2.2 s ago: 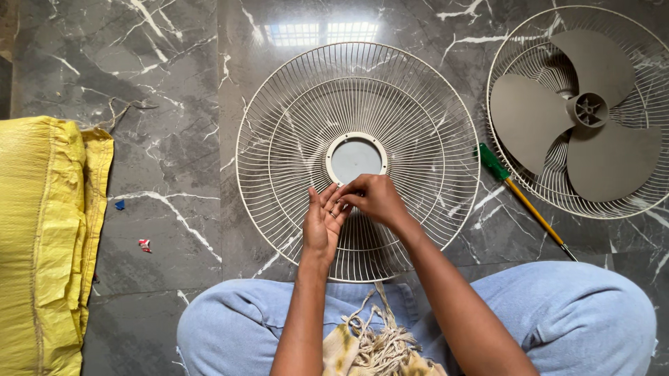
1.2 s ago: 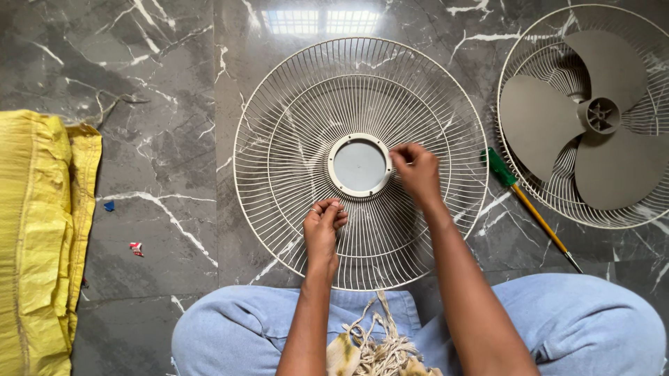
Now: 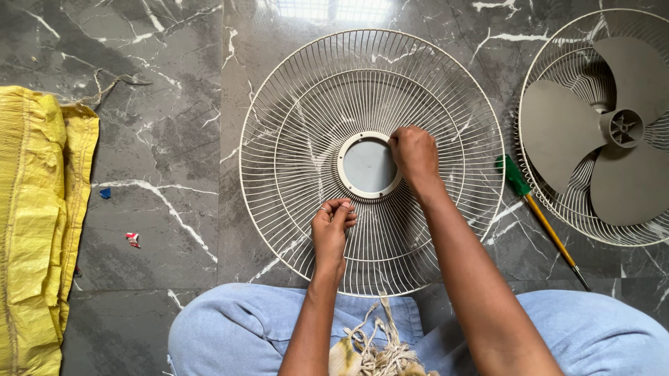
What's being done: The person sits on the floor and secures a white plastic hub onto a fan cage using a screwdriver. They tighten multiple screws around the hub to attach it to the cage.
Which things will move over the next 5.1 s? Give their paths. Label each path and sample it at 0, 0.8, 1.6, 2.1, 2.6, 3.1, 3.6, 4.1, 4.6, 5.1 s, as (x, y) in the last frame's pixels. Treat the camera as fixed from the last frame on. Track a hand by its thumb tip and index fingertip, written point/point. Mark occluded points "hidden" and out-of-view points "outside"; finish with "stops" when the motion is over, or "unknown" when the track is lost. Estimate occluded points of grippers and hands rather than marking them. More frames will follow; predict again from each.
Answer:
small metal screw: hidden hidden hidden hidden hidden hidden hidden hidden (335, 209) (348, 156)
left hand: (346, 204)/(350, 202) (346, 205)/(350, 202) (345, 204)/(349, 202) (346, 205)/(349, 202) (347, 206)/(350, 204) (348, 208)/(351, 205) (348, 208)/(350, 206) (309, 193)/(338, 181) (310, 193)/(332, 179) (314, 193)/(332, 184)
right hand: (391, 139)/(394, 139) (389, 145)/(392, 138) (394, 146)/(393, 138) (390, 144)/(398, 147) (390, 147)/(391, 144) (395, 139)/(397, 139) (394, 145)/(400, 149) (371, 184)/(368, 178) (338, 209)/(340, 201) (349, 158)/(349, 152)

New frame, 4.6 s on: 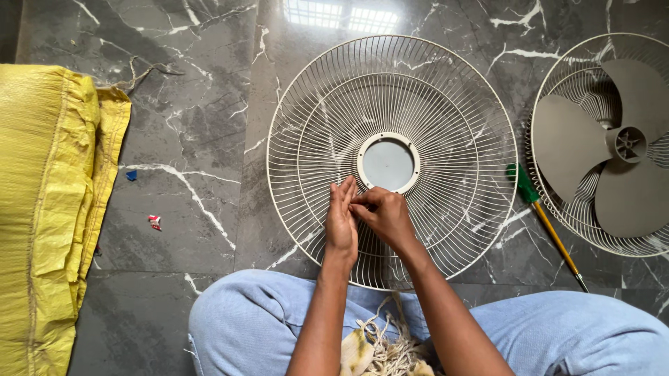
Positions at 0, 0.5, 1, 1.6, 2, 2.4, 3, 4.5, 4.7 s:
small metal screw: (351, 205) (367, 155) hidden hidden hidden hidden (368, 154) (368, 157) (376, 165)
right hand: (355, 205)/(356, 198) (368, 156)/(368, 151) (366, 153)/(366, 153) (366, 153)/(365, 157) (362, 158)/(364, 158) (364, 156)/(368, 153) (371, 154)/(373, 148) (371, 160)/(371, 155) (381, 167)/(378, 159)

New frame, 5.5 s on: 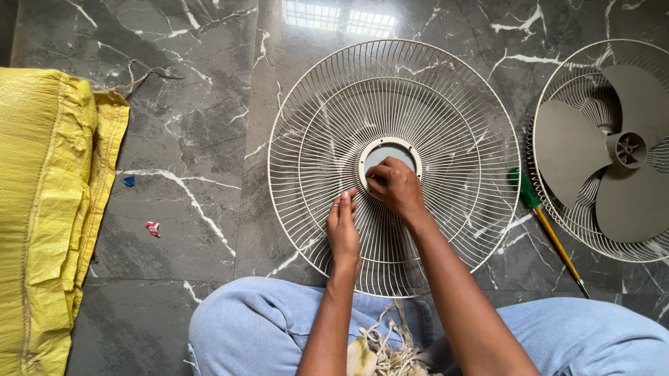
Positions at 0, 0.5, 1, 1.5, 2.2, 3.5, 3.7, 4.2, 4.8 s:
small metal screw: (368, 176) (373, 173) (369, 160) (363, 160) hidden hidden hidden hidden hidden
right hand: (370, 181)/(372, 172) (374, 178)/(374, 168) (375, 165)/(371, 159) (368, 161)/(365, 155) (366, 157)/(362, 156) (362, 161)/(363, 160) (364, 162)/(366, 160) (363, 162)/(361, 157) (366, 163)/(366, 156)

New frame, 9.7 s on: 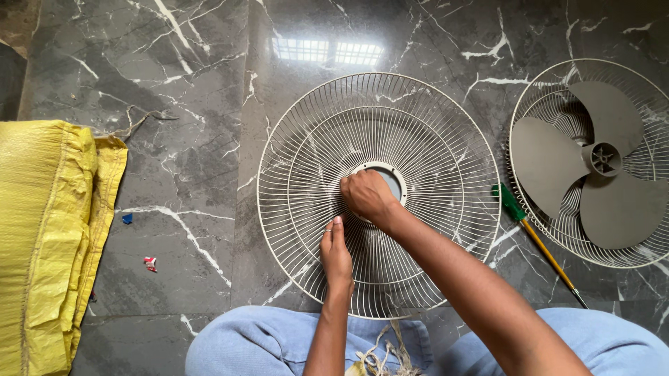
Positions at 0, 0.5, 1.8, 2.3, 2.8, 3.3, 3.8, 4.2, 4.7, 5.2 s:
green-handled screwdriver with yellow shaft: (535, 237) (535, 237) (500, 194) (489, 189) (565, 274) (541, 245) outside (539, 257) (493, 242) (496, 245)
left hand: (336, 219)/(340, 215) (335, 219)/(345, 219) (416, 289)/(402, 264) (403, 281)/(386, 260) (342, 244)/(345, 237) (316, 236)/(326, 232) (324, 234)/(335, 229) (341, 235)/(349, 230) (348, 235)/(353, 227) (351, 234)/(355, 227)
right hand: (350, 186)/(358, 190) (347, 184)/(349, 195) (467, 204)/(473, 215) (492, 191)/(488, 188) (486, 190)/(484, 185) (474, 208)/(472, 202) outside (534, 235)/(563, 215) (431, 236)/(428, 228) (429, 237)/(423, 227)

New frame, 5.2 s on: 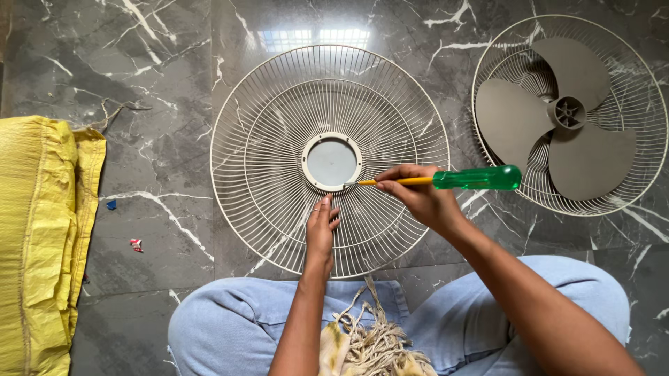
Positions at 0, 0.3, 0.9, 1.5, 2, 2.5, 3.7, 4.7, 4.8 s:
green-handled screwdriver with yellow shaft: (433, 181) (425, 178) (423, 180) (420, 183) (418, 183) (415, 185) hidden hidden hidden
left hand: (323, 198)/(330, 194) (324, 199)/(331, 195) (325, 198)/(331, 194) (326, 198)/(331, 195) (325, 198)/(332, 194) (325, 198)/(332, 194) (461, 191)/(468, 165) (490, 184)/(435, 142) (493, 196)/(450, 148)
right hand: (381, 185)/(376, 177) (376, 184)/(372, 176) (373, 186)/(371, 179) (373, 187)/(370, 178) (371, 188)/(369, 179) (370, 189)/(368, 182) (367, 207)/(366, 185) (370, 194)/(363, 189) (373, 194)/(368, 191)

